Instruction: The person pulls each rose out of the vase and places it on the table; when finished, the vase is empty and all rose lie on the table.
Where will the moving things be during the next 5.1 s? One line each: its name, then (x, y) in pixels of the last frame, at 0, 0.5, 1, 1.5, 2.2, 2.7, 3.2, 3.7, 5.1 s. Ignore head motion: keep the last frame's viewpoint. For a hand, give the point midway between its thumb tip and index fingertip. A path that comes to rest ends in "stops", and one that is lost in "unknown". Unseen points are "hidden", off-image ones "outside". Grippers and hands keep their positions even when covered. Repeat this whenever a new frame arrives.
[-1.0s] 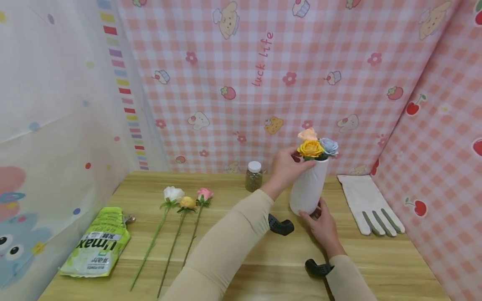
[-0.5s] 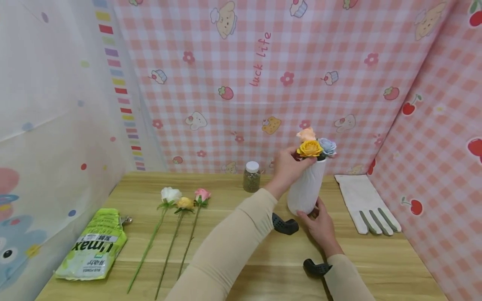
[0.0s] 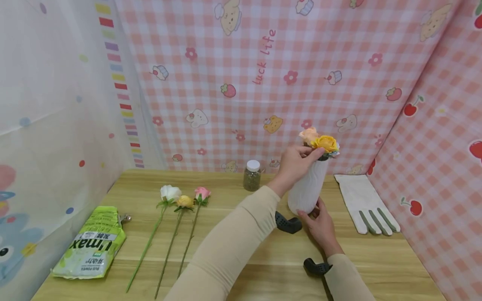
yellow rose: (325, 144) (328, 150) (320, 139) (312, 135) (311, 137) (304, 131) (288, 115) (244, 109) (227, 183)
left hand: (318, 151) (322, 162) (318, 152) (312, 149) (310, 151) (305, 144) (294, 127) (258, 119) (226, 198)

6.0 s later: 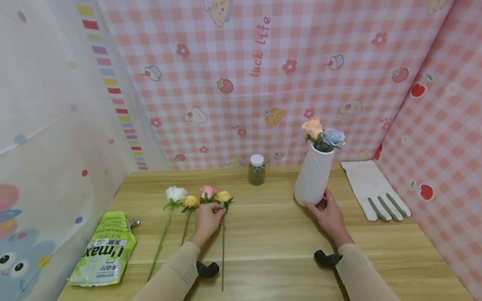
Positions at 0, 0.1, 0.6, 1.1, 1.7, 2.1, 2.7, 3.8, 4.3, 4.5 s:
left hand: (225, 206) (225, 206) (223, 206) (225, 216) (221, 215) (222, 204) (280, 157) (314, 139) (312, 134) (312, 133)

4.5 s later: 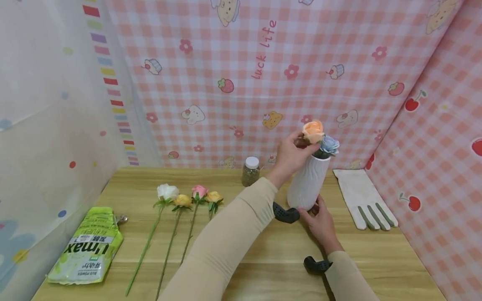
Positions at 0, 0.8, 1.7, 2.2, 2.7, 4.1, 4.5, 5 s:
peach rose: (313, 131) (323, 135) (317, 134) (317, 133) (306, 124) (211, 95) (232, 133) (237, 176)
left hand: (311, 139) (313, 147) (310, 149) (309, 149) (306, 140) (228, 115) (237, 151) (237, 191)

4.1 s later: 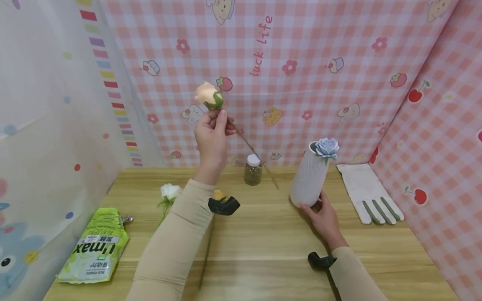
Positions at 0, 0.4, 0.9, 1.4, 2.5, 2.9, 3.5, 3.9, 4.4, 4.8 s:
peach rose: (208, 94) (231, 131) (237, 174) (239, 192) (237, 195) stops
left hand: (226, 114) (237, 150) (239, 189) (240, 204) (236, 208) (236, 207) (235, 208) (234, 201) (279, 162) (315, 152)

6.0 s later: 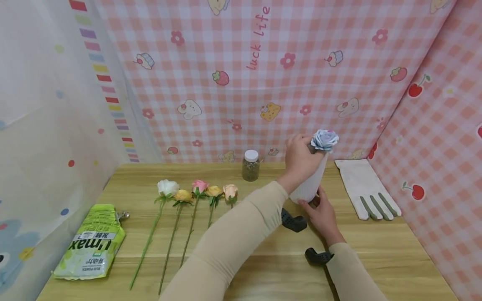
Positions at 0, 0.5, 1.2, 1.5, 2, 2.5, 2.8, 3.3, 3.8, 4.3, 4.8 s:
light blue rose: (325, 140) (316, 133) (309, 131) (309, 129) (304, 127) (292, 119) (280, 113) (235, 109) (197, 119) (241, 156) (252, 172)
left hand: (318, 147) (312, 144) (305, 142) (307, 139) (304, 137) (297, 128) (288, 122) (249, 116) (215, 127) (244, 167) (253, 184)

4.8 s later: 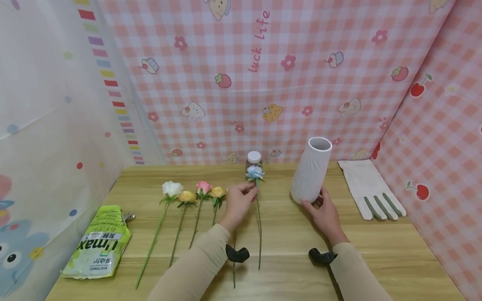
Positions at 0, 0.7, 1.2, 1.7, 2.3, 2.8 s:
light blue rose: (255, 173) (258, 191) (254, 193) (255, 194) (256, 194) (251, 193)
left hand: (255, 184) (257, 199) (254, 201) (253, 201) (256, 205) (253, 205)

